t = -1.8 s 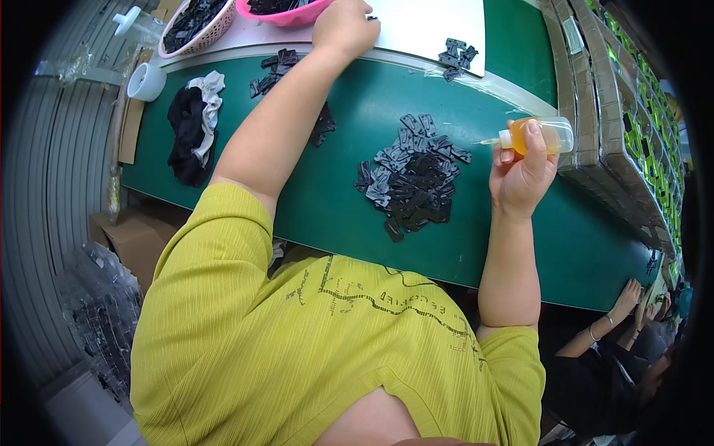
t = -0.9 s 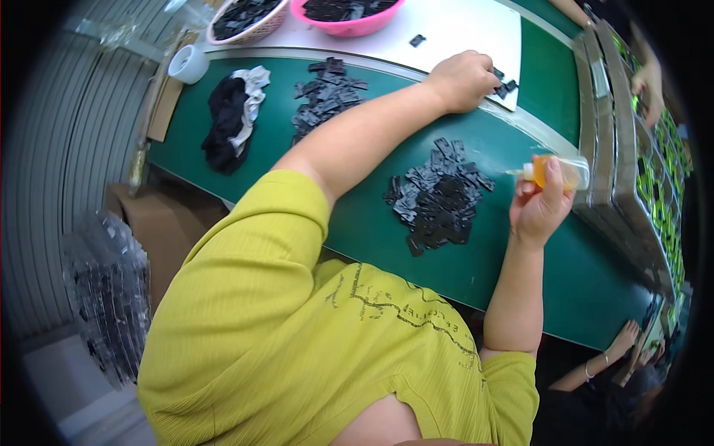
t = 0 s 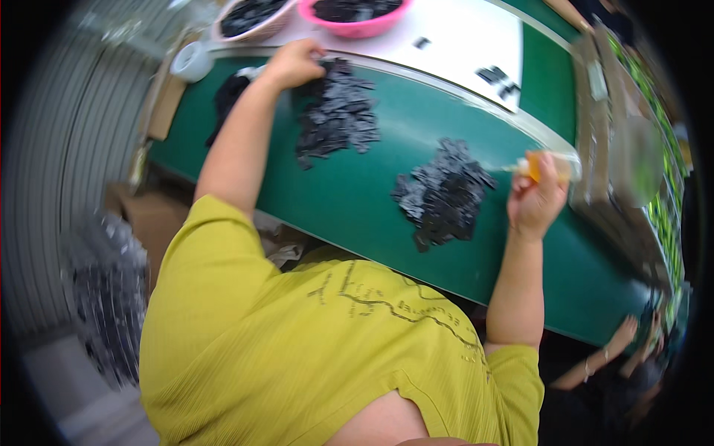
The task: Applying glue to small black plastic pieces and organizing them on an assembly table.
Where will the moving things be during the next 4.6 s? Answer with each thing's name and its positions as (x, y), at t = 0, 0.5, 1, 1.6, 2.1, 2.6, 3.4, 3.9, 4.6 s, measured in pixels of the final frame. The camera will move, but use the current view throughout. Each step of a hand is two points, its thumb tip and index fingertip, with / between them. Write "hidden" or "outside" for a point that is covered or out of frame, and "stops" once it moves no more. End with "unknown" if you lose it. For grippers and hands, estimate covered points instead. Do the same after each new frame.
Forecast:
glue squeeze bottle: (547, 168) (545, 158) (549, 174) (531, 166) (533, 163) (525, 161) (523, 161) (520, 160) (533, 170)
small black plastic piece: (325, 64) (407, 127) (460, 163) (446, 166) (444, 162) (443, 161) (446, 161) (443, 161) (458, 169)
left hand: (319, 71)/(319, 60) (397, 114)/(406, 114) (457, 169)/(464, 158) (449, 169)/(451, 157) (440, 163)/(446, 152) (440, 162)/(444, 153) (441, 164)/(446, 154) (440, 163)/(444, 154) (451, 174)/(455, 161)
right hand: (544, 153)/(544, 155) (536, 146)/(538, 146) (547, 160)/(544, 164) (513, 159)/(525, 156) (516, 156)/(528, 154) (508, 156)/(521, 149) (505, 156)/(520, 148) (504, 157)/(521, 149) (516, 161)/(522, 160)

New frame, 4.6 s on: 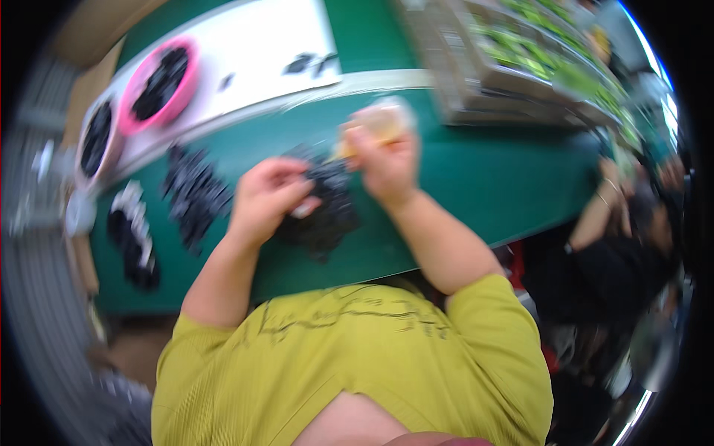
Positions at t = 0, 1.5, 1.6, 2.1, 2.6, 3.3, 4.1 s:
glue squeeze bottle: (375, 128) (363, 138) (363, 138) (365, 142) (360, 145) (395, 114) (390, 115)
small black plastic piece: (311, 175) (320, 179) (321, 179) (317, 178) (317, 178) (230, 76) (211, 94)
left hand: (307, 185)/(306, 169) (322, 186)/(322, 172) (322, 186)/(322, 172) (316, 180)/(317, 169) (318, 180)/(318, 168) (228, 88)/(225, 87) (226, 157)/(226, 146)
right hand: (352, 133)/(358, 127) (346, 140)/(346, 130) (347, 138)/(347, 129) (351, 144)/(349, 133) (345, 149)/(344, 137) (391, 105)/(382, 105) (385, 106)/(376, 106)

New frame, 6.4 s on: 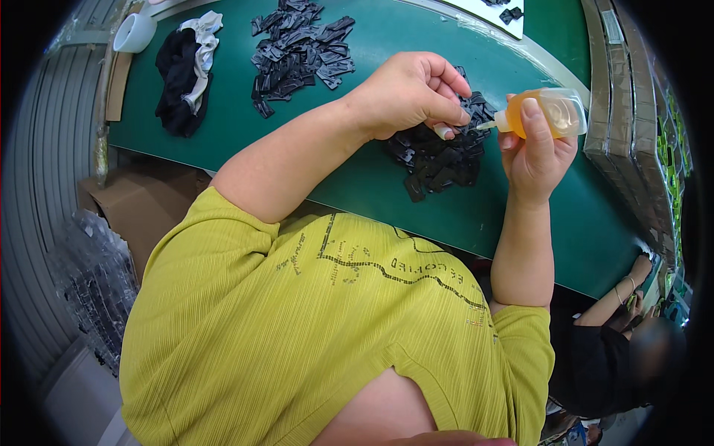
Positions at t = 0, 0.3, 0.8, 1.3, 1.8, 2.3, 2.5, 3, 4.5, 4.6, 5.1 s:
glue squeeze bottle: (542, 114) (539, 112) (566, 112) (565, 111) (569, 113) (569, 116) (567, 121) (553, 123) (543, 118) (557, 118) (574, 122)
small black plastic piece: hidden (466, 110) outside hidden hidden hidden hidden hidden hidden hidden hidden
small black plastic piece: hidden hidden hidden (348, 21) (463, 103) (463, 107) (461, 99) (469, 115) (466, 112) (465, 110) outside
right hand: (531, 103)/(531, 96) (527, 103)/(529, 96) (563, 98)/(556, 96) (562, 99)/(555, 95) (566, 101)/(560, 99) (566, 103)/(560, 99) (563, 108)/(558, 99) (540, 108)/(541, 100) (525, 108)/(530, 100) (542, 107)/(541, 99) (571, 108)/(563, 102)

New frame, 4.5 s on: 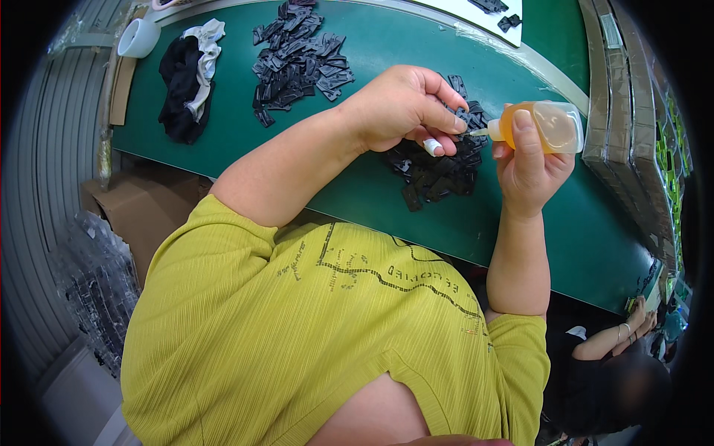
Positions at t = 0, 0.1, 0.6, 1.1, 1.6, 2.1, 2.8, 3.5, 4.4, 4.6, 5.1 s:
glue squeeze bottle: (539, 127) (553, 127) (571, 130) (566, 127) (567, 128) (553, 128) (544, 121) (538, 123) (564, 124) stops
small black plastic piece: (463, 122) (462, 119) outside outside outside hidden hidden hidden hidden hidden hidden
small black plastic piece: hidden hidden hidden (305, 7) (452, 84) (460, 112) (465, 121) (462, 120) outside stops
small black plastic piece: hidden hidden hidden hidden (350, 27) (350, 27) (350, 27) (350, 27) (350, 27) (351, 27) (450, 97)
left hand: (460, 121)/(460, 110) (459, 119)/(460, 108) outside (310, 2)/outside (453, 86)/(460, 77) (456, 115)/(460, 107) (458, 120)/(466, 113) (456, 117)/(462, 107) outside (356, 25)/(335, 9) (447, 82)/(443, 82)
right hand: (522, 117)/(527, 109) (538, 116)/(538, 108) (568, 116)/(560, 110) (563, 113)/(558, 112) (562, 115)/(557, 111) (540, 114)/(540, 109) (529, 105)/(531, 102) (522, 113)/(525, 105) (560, 111)/(555, 108) stops

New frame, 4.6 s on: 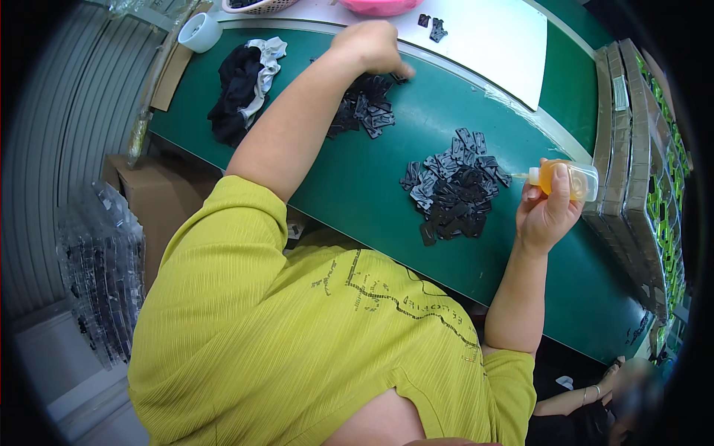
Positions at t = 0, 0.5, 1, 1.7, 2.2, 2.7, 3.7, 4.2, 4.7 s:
glue squeeze bottle: (566, 181) (564, 182) (553, 182) (554, 181) (542, 179) (557, 180) (562, 180) (567, 180) (551, 178)
small black plastic piece: (399, 76) (474, 150) (486, 170) (484, 175) (479, 171) (479, 167) (438, 33) (438, 33) hidden
small black plastic piece: hidden hidden hidden hidden hidden hidden (391, 92) (442, 106) (479, 172)
left hand: (401, 73)/(384, 54) (472, 137)/(468, 136) (482, 169)/(483, 165) (481, 175)/(481, 171) (481, 165)/(480, 161) (482, 164)/(480, 160) (392, 91)/(381, 83) (442, 96)/(443, 92) (476, 177)/(478, 164)
right hand: (563, 168)/(558, 167) (558, 170)/(555, 168) (545, 170)/(544, 166) (544, 165)/(546, 163) (531, 169)/(533, 163) (544, 168)/(545, 164) (559, 166)/(554, 166) (565, 168)/(560, 169) (543, 166)/(543, 162)

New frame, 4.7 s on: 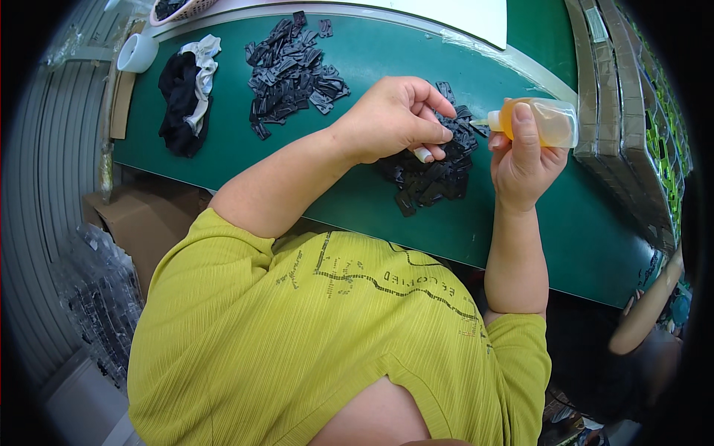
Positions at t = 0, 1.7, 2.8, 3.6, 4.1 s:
glue squeeze bottle: (535, 122) (517, 118) (546, 117) (541, 128) hidden
small black plastic piece: (451, 126) (450, 124) outside hidden hidden
small black plastic piece: (325, 28) (325, 28) (330, 32) (457, 121) (454, 124)
left hand: (448, 132)/(448, 117) (448, 119)/(448, 111) (334, 31)/(318, 23) (451, 121)/(461, 115) (457, 127)/(457, 119)
right hand: (523, 109)/(523, 104) (499, 110)/(505, 105) (541, 105)/(536, 104) (529, 114)/(529, 109) unknown

